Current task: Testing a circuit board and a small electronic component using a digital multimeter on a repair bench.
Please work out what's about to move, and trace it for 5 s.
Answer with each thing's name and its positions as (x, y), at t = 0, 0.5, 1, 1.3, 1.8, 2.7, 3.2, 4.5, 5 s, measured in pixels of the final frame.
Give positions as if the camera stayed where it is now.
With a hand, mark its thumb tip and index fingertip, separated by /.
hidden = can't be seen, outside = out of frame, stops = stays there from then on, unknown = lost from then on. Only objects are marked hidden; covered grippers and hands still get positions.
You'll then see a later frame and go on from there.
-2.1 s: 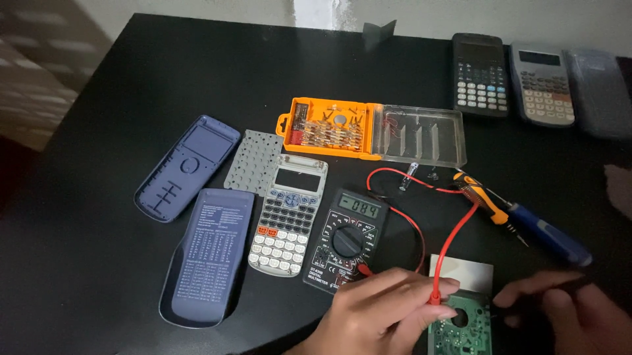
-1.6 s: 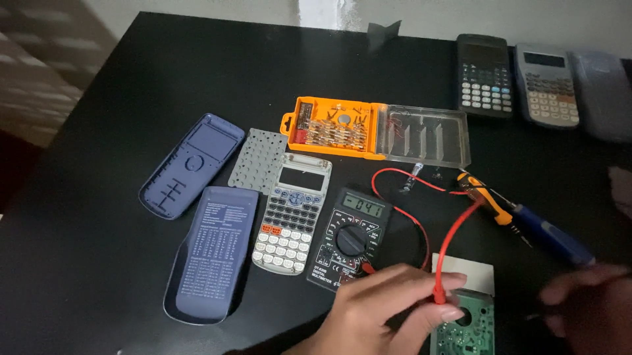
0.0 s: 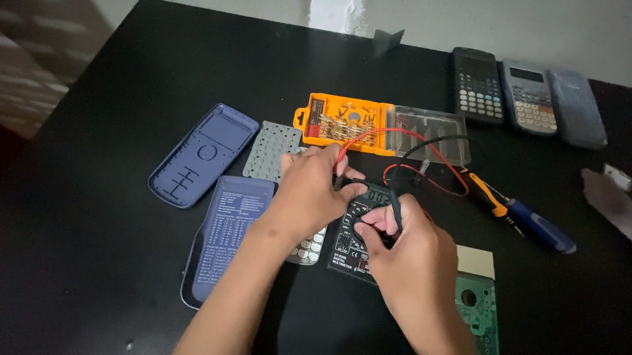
red multimeter test probe: (340, 158) (339, 157) (339, 158) (339, 157) (340, 156) (341, 158) (336, 153) (457, 253) (460, 258)
black multimeter test probe: (396, 207) (392, 205) (395, 204) (399, 208) (395, 209) (396, 210) (439, 219) (579, 271) (557, 266)
left hand: (362, 190)/(342, 180) (360, 189)/(340, 180) (360, 189)/(339, 182) (360, 189)/(338, 181) (361, 188)/(342, 184) (360, 189)/(346, 183) (360, 187)/(344, 181) (475, 261)/(474, 243) (480, 270)/(477, 250)
right hand: (362, 229)/(379, 223) (365, 232)/(378, 225) (364, 229)/(393, 227) (364, 227)/(389, 231) (366, 223)/(391, 236) (369, 226)/(391, 236) (400, 220)/(427, 243) (569, 256)/(563, 216) (591, 235)/(564, 247)

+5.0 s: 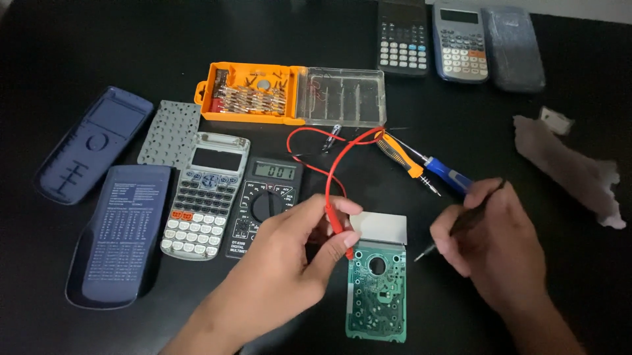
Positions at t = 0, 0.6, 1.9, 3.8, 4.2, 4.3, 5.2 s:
red multimeter test probe: (337, 226) (336, 227) (332, 225) hidden (364, 262) (333, 226) (331, 217)
black multimeter test probe: (462, 223) (442, 232) (439, 237) hidden (455, 228) (452, 222) (438, 222)
right hand: (495, 186)/(469, 201) (457, 205)/(437, 228) (451, 204)/(443, 229) (492, 222)/(497, 204) (475, 194)/(465, 197) (478, 188)/(459, 202) (455, 197)/(432, 216)

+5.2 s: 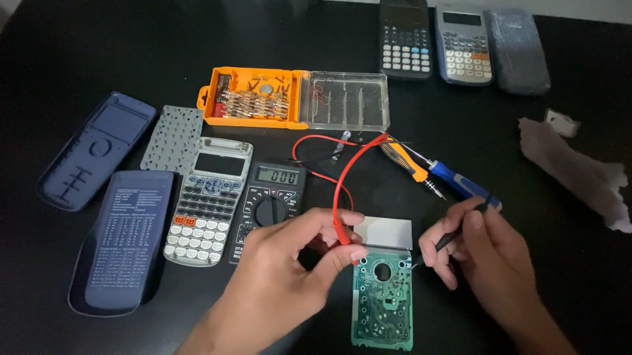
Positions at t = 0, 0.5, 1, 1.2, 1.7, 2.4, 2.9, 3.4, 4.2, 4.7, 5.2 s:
red multimeter test probe: (344, 237) (347, 240) (347, 242) (350, 243) (352, 244) (351, 244) (352, 244) (352, 244) (351, 243) (364, 250) (396, 297)
black multimeter test probe: (449, 237) (450, 241) (450, 239) (448, 241) (451, 250) (449, 249) (449, 249) (449, 250) (451, 250) (473, 242) (466, 266)
left hand: (361, 251)/(363, 223) (363, 252)/(364, 226) (360, 254)/(361, 237) (361, 253)/(364, 241) (365, 254)/(363, 246) (362, 253)/(360, 249) (362, 252)/(361, 247) (361, 253)/(360, 249) (360, 252)/(360, 247) (372, 269)/(378, 230) (395, 297)/(396, 289)
right hand: (466, 211)/(443, 230) (468, 212)/(446, 230) (461, 216)/(450, 234) (460, 216)/(448, 236) (458, 233)/(441, 248) (459, 232)/(442, 249) (458, 232)/(442, 249) (458, 233)/(441, 248) (453, 240)/(447, 250) (496, 214)/(466, 216) (431, 279)/(414, 259)

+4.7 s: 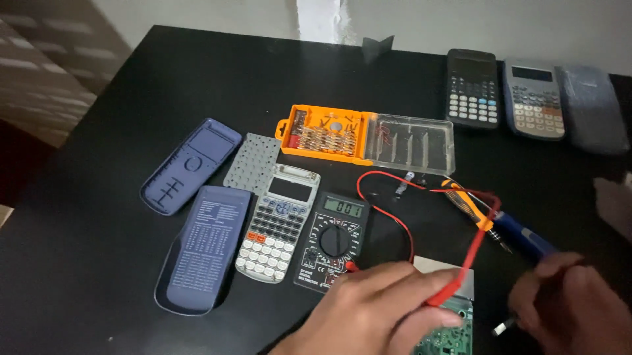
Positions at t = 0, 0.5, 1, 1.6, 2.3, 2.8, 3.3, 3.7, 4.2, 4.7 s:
red multimeter test probe: (444, 293) (475, 346) (503, 331) (500, 325) (497, 321) stops
black multimeter test probe: (538, 301) (530, 327) (521, 352) (522, 347) (516, 345) stops
left hand: (454, 314)/(459, 275) (475, 345)/(474, 337) (372, 255)/(348, 252) (339, 246)/(331, 232) (333, 244)/(338, 236) (333, 245)/(336, 235) (334, 246)/(336, 233) (334, 246)/(336, 233) (332, 245)/(333, 237) (329, 238)/(328, 249)
right hand: (567, 275)/(531, 272) (488, 334)/(469, 309) (540, 295)/(515, 305) (538, 291)/(507, 302) (529, 284)/(506, 295) (534, 287)/(507, 297) (531, 284)/(505, 298) (532, 284)/(506, 294) (534, 288)/(503, 295) (532, 290)/(504, 293)

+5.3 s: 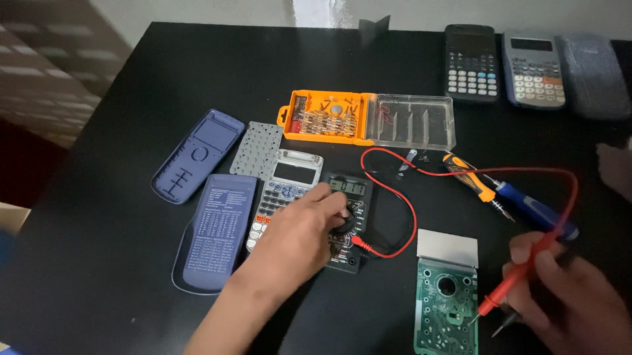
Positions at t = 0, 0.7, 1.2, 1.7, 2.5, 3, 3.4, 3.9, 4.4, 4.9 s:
red multimeter test probe: (504, 288) (508, 284) (513, 290) (511, 275) (421, 234) (421, 234) (421, 234) (424, 233) stops
black multimeter test probe: (521, 309) (525, 303) (533, 303) (547, 284) (540, 265) (539, 265) (534, 266) (540, 268) (532, 267) (529, 268)
left hand: (325, 217)/(332, 227) (340, 219)/(340, 210) (472, 292)/(462, 275) (510, 295)/(501, 293) (427, 254)/(429, 234) (426, 252)/(424, 236) (424, 253)/(427, 235) (424, 254)/(425, 236) (428, 251)/(427, 237) (431, 259)/(423, 242)
right hand: (541, 254)/(512, 261) (543, 245)/(513, 261) (544, 258)/(519, 264) (512, 275)/(494, 275) (528, 238)/(507, 237) (529, 238)/(511, 232) (521, 240)/(504, 235) (521, 240)/(508, 239) (514, 238)/(500, 240) (516, 242)/(499, 241)

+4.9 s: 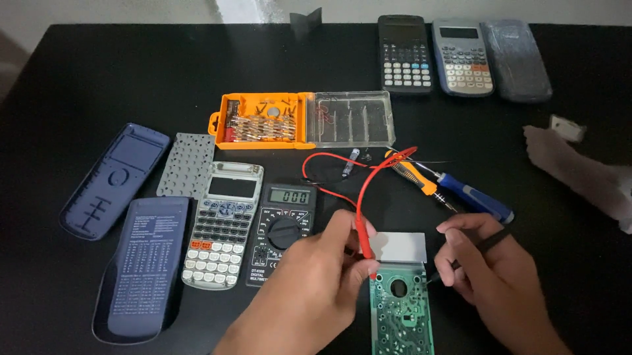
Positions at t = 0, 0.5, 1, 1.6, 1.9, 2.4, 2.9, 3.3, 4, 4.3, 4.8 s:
red multimeter test probe: (364, 243) (368, 245) (371, 245) (422, 262) (446, 294) (467, 282) (457, 269) (454, 263) (448, 264) stops
black multimeter test probe: (468, 255) (467, 256) (468, 255) hidden hidden hidden hidden (476, 288) (467, 295) stops
black multimeter rotary dial: (283, 233) (283, 233) (283, 233) (283, 233) (283, 233) (283, 233) (283, 233) (281, 232) (283, 233) (279, 233) (263, 232)
left hand: (371, 265)/(364, 247) (372, 266)/(369, 253) (370, 270)/(366, 251) (413, 291)/(425, 232) (422, 318)/(453, 271) (428, 331)/(450, 270) (419, 298)/(421, 275) (283, 238)/(283, 222) (250, 251)/(278, 233) (258, 234)/(283, 232) (316, 276)/(326, 265)
right hand: (454, 232)/(440, 232) (453, 232)/(439, 231) (452, 232)/(440, 233) (521, 214)/(479, 200) (514, 224)/(468, 218) (486, 247)/(456, 222) (472, 257)/(441, 248) (490, 226)/(464, 239) (487, 230)/(463, 246) (486, 230)/(459, 247) (483, 235)/(466, 255)

